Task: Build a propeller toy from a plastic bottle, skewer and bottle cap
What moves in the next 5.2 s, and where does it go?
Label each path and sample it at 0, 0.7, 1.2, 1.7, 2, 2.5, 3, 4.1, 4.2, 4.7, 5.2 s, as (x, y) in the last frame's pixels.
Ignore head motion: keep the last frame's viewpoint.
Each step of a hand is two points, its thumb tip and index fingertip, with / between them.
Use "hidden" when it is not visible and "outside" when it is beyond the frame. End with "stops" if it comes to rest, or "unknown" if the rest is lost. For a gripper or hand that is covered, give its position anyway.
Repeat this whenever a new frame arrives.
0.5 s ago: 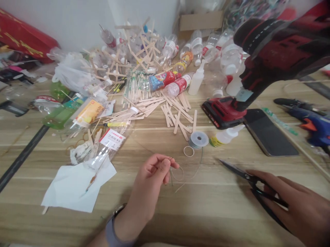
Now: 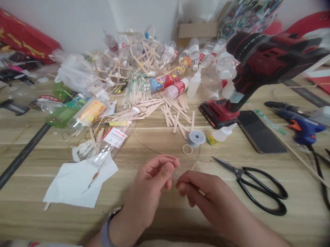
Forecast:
white plastic ring: (187, 149) (187, 149) (173, 159) (173, 164) (174, 166) (175, 167) (180, 175) (186, 179) (186, 180) (187, 181) (187, 183)
thin grey string: (176, 176) (176, 177) (174, 166) (178, 167) (178, 172) (177, 173) (182, 177) (185, 172) stops
left hand: (174, 160)/(178, 163) (171, 160)/(176, 162) (175, 160)/(177, 168) (178, 162)/(175, 172) (181, 168)/(175, 179) (181, 169)/(175, 179) (184, 176)/(181, 182) (181, 182)/(182, 189) (180, 183)/(182, 190) (183, 181)/(184, 188) (182, 183)/(186, 186)
right hand: (180, 183)/(180, 196) (194, 154)/(190, 157) (182, 164)/(178, 169) (183, 163)/(178, 163) (182, 168)/(176, 171) (183, 172)/(178, 174) (188, 170)/(185, 179) (182, 158)/(184, 165) (182, 158)/(184, 166) (184, 158)/(184, 166) (182, 157)/(182, 166)

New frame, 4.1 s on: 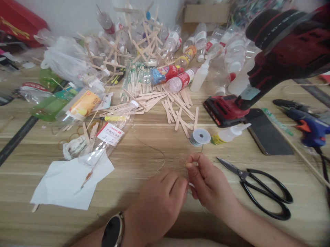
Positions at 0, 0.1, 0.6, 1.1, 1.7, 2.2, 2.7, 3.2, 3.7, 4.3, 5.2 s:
white plastic ring: (190, 186) (190, 186) (192, 188) (191, 190) (192, 185) (178, 170) (181, 175) (181, 172) hidden hidden (183, 187)
thin grey string: (188, 175) (187, 175) (189, 175) (188, 175) (189, 175) (181, 179) (183, 180) (180, 177) (182, 175) (181, 174) (183, 178)
left hand: (183, 186)/(184, 193) (181, 186)/(183, 194) (185, 186)/(186, 192) (184, 188)/(188, 190) (190, 189)/(186, 194) (185, 172)/(173, 179) (181, 177)/(176, 180) (179, 168)/(177, 180) (183, 178)/(186, 183) (180, 172)/(179, 179) (177, 183)/(179, 190)
right hand: (185, 160)/(186, 167) (185, 160)/(186, 167) (188, 161)/(187, 168) (185, 159)/(184, 167) (188, 158)/(188, 162) (186, 178)/(184, 177) (191, 181)/(185, 188) (191, 181)/(183, 190) (184, 174)/(184, 182) (182, 172)/(178, 176) (187, 179)/(187, 188)

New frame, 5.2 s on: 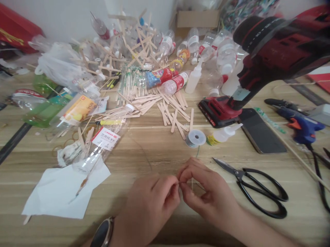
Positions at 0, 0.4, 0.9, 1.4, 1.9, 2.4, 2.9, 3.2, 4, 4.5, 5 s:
white plastic ring: (180, 190) (178, 189) (176, 194) (175, 201) (184, 196) (182, 190) (187, 186) (179, 170) (175, 183) (181, 182) (183, 187)
thin grey string: (179, 181) (177, 180) (176, 181) (177, 185) (180, 183) (178, 182) (178, 177) (180, 179) (175, 175) stops
left hand: (174, 186)/(176, 193) (175, 181)/(174, 188) (178, 177)/(171, 186) (182, 182)/(169, 188) (178, 179)/(172, 189) (174, 174)/(172, 184) (173, 176)/(173, 185) (173, 180)/(178, 187) (169, 173)/(171, 177) (167, 175)/(172, 177) (170, 178)/(177, 178)
right hand: (183, 182)/(183, 191) (182, 177)/(177, 184) (183, 179)/(176, 182) (188, 187)/(177, 194) (182, 177)/(184, 186) (190, 183)/(192, 192) (189, 168)/(191, 178) (188, 168)/(191, 177) (186, 182)/(187, 196) (183, 170)/(183, 178) (181, 176)/(180, 183)

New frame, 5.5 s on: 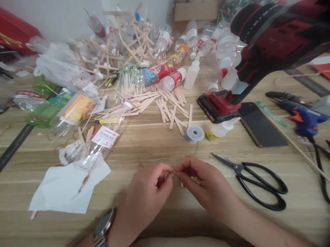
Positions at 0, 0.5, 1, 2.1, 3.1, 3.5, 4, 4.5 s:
white plastic ring: (181, 183) (181, 182) hidden (182, 174) (178, 182) (177, 182) (176, 183) (177, 185)
left hand: (165, 176)/(173, 176) (164, 176)/(173, 177) (168, 176)/(173, 178) (169, 176)/(173, 177) (173, 175)/(178, 172) (166, 176)/(171, 180) (167, 179)/(174, 183) (170, 180)/(176, 184)
right hand: (179, 171)/(177, 176) (179, 171)/(181, 173) (179, 173)/(183, 170) (181, 173)/(185, 175) (177, 175)/(176, 178) (179, 176)/(177, 183) (180, 180)/(180, 185) (181, 182)/(180, 186)

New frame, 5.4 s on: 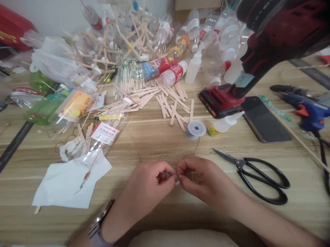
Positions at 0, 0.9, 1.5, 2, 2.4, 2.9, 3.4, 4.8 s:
white plastic ring: (177, 180) (178, 177) (178, 170) (176, 175) (176, 177) (176, 177) hidden hidden
left hand: (171, 177)/(175, 182) (174, 176)/(176, 184) (167, 172)/(175, 175) (170, 175)/(174, 181) (172, 177)/(174, 184) (173, 173)/(174, 180) (172, 176)/(176, 180) (165, 174)/(170, 181)
right hand: (184, 178)/(181, 183) (184, 175)/(183, 180) (184, 173)/(183, 177) (183, 175)/(181, 180) (184, 177)/(182, 183) (184, 176)/(181, 182) (183, 176)/(182, 182) (177, 173)/(177, 179)

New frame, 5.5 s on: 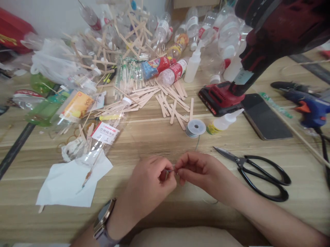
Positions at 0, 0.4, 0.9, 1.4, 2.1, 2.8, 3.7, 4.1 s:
white plastic ring: (177, 176) (175, 176) (174, 163) (179, 166) (179, 176) (179, 172) (180, 157) (181, 156)
thin grey string: (173, 171) (172, 171) (177, 169) (175, 165) (176, 164) (175, 166) (179, 163) (179, 162)
left hand: (164, 173)/(169, 178) (166, 174)/(170, 178) (172, 170)/(173, 173) (171, 169)/(176, 168) (169, 165)/(175, 169) (167, 165)/(174, 168) (174, 166)/(178, 170) (175, 164)/(180, 163)
right hand: (177, 173)/(176, 172) (175, 177)/(175, 175) (178, 170)/(181, 174) (183, 164)/(184, 168) (185, 163)/(187, 172) (182, 162)/(183, 172) (187, 162)/(184, 168) (187, 162)/(186, 170)

